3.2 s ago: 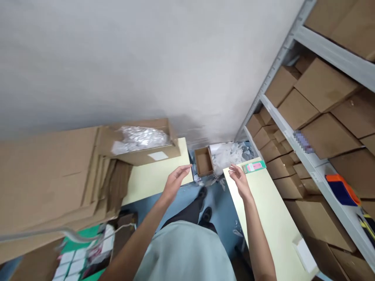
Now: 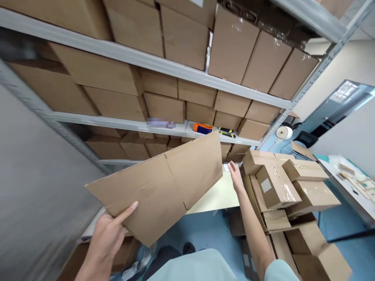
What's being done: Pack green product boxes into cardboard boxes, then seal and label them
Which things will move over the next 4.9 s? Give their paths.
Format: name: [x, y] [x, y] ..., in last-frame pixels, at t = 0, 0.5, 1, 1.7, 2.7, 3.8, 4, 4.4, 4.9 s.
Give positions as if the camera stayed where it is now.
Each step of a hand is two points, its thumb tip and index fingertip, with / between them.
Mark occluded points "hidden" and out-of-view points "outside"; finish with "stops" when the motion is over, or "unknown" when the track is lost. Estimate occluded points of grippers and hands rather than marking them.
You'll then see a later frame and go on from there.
brown cardboard box: [164, 186] [188, 171] [198, 166] [208, 159] [182, 155] [180, 158] [177, 154] [189, 155] [200, 169]
left hand: [136, 201]/[132, 198] [172, 174]/[166, 170] [183, 170]/[180, 164] [185, 162]/[181, 162] [161, 167]/[163, 163] [153, 128]/[151, 124] [164, 153]/[159, 148] [166, 165]/[171, 163] [188, 178]/[189, 178]
right hand: [228, 164]/[229, 161] [235, 174]/[236, 169] [231, 176]/[235, 169] [233, 163]/[227, 170] [211, 154]/[213, 156] [210, 154]/[213, 155] [210, 157]/[215, 160] [218, 160]/[220, 165] [215, 175]/[216, 175]

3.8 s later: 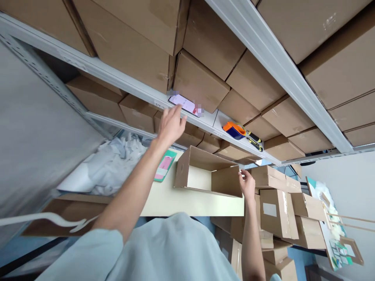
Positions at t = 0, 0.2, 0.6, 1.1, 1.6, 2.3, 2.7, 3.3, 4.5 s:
brown cardboard box: [208, 172] [213, 174] [229, 182] [230, 195] [230, 193] [224, 191] [222, 190] [222, 188] [214, 191]
left hand: [185, 119]/[182, 108] [193, 162]/[185, 149] [195, 182]/[197, 176] [212, 199]/[211, 197] [216, 186]/[208, 181] [206, 189]/[199, 187] [205, 186]/[194, 185] [204, 184]/[196, 184] [225, 163]/[227, 166]
right hand: [239, 172]/[239, 171] [239, 178]/[239, 177] [248, 186]/[246, 190] [234, 195]/[234, 194] [236, 211]/[234, 195] [239, 197]/[240, 188] [240, 192]/[238, 191] [237, 192]/[238, 191] [247, 183]/[247, 183]

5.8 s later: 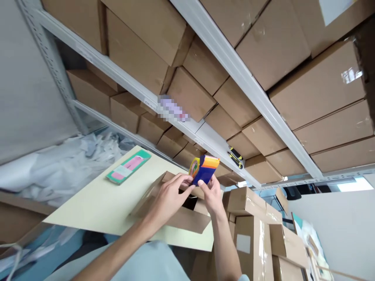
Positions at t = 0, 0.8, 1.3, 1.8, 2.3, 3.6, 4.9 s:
brown cardboard box: [173, 205] [173, 205] [173, 205] [173, 205] [173, 205] [168, 198] [182, 200]
orange and blue tape dispenser: [204, 169] [186, 191] [185, 202] [196, 202] [204, 203] [187, 200] [189, 204]
left hand: [192, 183]/[192, 184] [168, 180]/[173, 174] [167, 192]/[165, 201] [147, 194]/[139, 200] [152, 196]/[146, 201] [146, 190]/[143, 193] [160, 191]/[155, 189]
right hand: [199, 181]/[200, 173] [179, 210]/[185, 202] [177, 230]/[186, 220] unknown

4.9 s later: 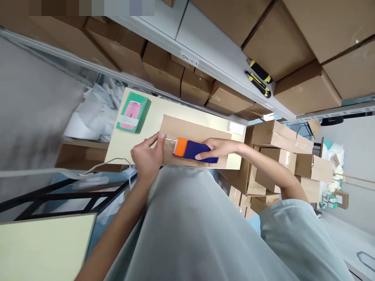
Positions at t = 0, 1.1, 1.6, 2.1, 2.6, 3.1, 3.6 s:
brown cardboard box: [193, 142] [184, 143] [186, 145] [193, 144] [190, 148] stops
orange and blue tape dispenser: [195, 151] [259, 156] [245, 154] [244, 155] [254, 117] [216, 33] [219, 37]
left hand: [161, 136]/[158, 133] [158, 138]/[154, 137] [171, 138]/[163, 128] [175, 138]/[163, 123] [240, 136]/[249, 128] [222, 86]/[229, 65] [210, 111]/[214, 94]
right hand: [193, 163]/[206, 163] [258, 160]/[264, 160] [241, 160]/[248, 162] [237, 159]/[237, 158] [248, 131]/[248, 126] [223, 55]/[222, 52] [228, 56]/[232, 43]

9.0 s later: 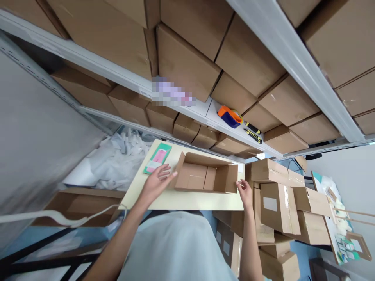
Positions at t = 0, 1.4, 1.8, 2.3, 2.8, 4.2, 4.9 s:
right hand: [237, 182]/[238, 181] outside unknown

